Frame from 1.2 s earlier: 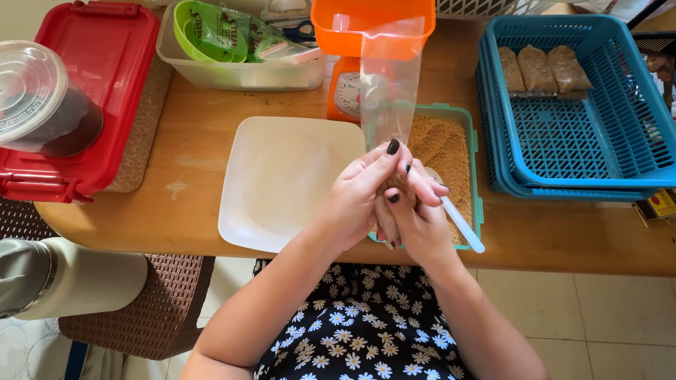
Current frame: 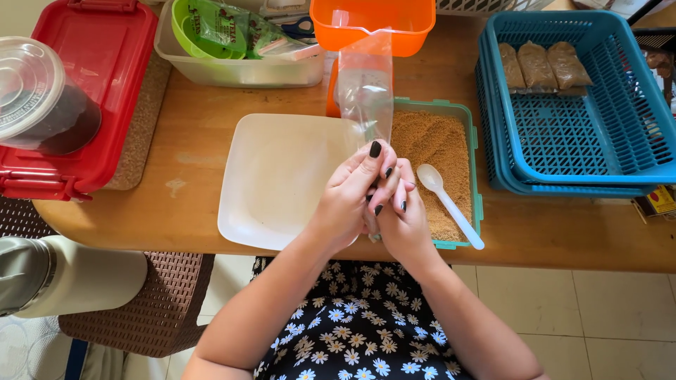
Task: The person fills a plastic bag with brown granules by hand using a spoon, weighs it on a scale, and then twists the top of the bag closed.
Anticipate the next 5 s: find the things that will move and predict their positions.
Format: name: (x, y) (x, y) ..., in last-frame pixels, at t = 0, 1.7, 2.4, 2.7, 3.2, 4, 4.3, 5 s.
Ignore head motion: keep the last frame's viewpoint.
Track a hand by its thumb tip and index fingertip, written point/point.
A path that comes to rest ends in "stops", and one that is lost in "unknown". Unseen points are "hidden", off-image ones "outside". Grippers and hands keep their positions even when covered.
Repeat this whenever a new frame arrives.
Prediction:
clear plastic bag of brown granules: (372, 137) (434, 136) (395, 152) (407, 148) (396, 125) (384, 175) (388, 167) (382, 181)
left hand: (377, 145)/(389, 176) (435, 107)/(452, 111) (352, 165)/(397, 149) (384, 173)/(404, 155) (384, 157)/(388, 134) (388, 154)/(389, 131) (389, 142)/(391, 123) (369, 86)/(365, 90)
right hand: (369, 192)/(374, 174) (393, 146)/(376, 145) (424, 124)/(415, 149) (407, 123)/(413, 148) (394, 129)/(402, 127) (386, 148)/(387, 135) (403, 131)/(374, 130) (381, 152)/(355, 133)

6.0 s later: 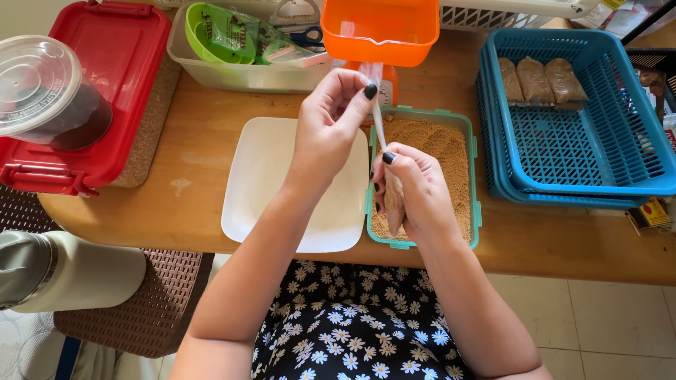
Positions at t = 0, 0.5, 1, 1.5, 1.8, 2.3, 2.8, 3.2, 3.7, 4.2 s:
clear plastic bag of brown granules: (391, 185) (393, 162) (386, 182) (384, 191) (391, 194) (395, 191) (385, 187) (378, 191) (387, 175) (392, 186)
left hand: (373, 88)/(375, 88) (392, 190)/(393, 174) (387, 206)/(387, 179) (384, 191)/(388, 183) (392, 207)/(391, 190) (392, 213)/(393, 196) (390, 190)/(392, 177) (389, 194)/(386, 183) (387, 202)/(386, 194) (386, 191)/(390, 181)
right hand: (387, 154)/(374, 173) (417, 129)/(401, 123) (393, 190)/(392, 189) (391, 191)/(395, 181) (399, 186)/(403, 177) (402, 175)/(399, 172) (383, 209)/(396, 226) (385, 231)/(391, 226) (397, 201)/(391, 200) (399, 194)/(397, 192)

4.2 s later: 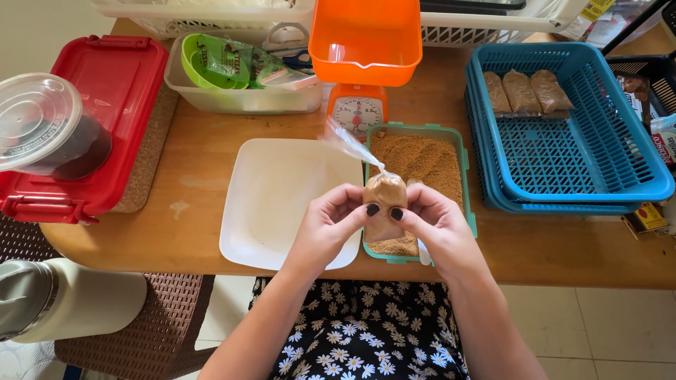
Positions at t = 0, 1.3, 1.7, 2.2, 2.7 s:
left hand: (379, 206)/(382, 196) (375, 206)/(376, 200) (373, 203)/(373, 192) (378, 210)/(373, 185) (362, 201)/(367, 189)
right hand: (391, 209)/(389, 207) (388, 210)/(381, 199) (376, 226)/(375, 219) (381, 226)/(384, 232) (390, 217)/(386, 225)

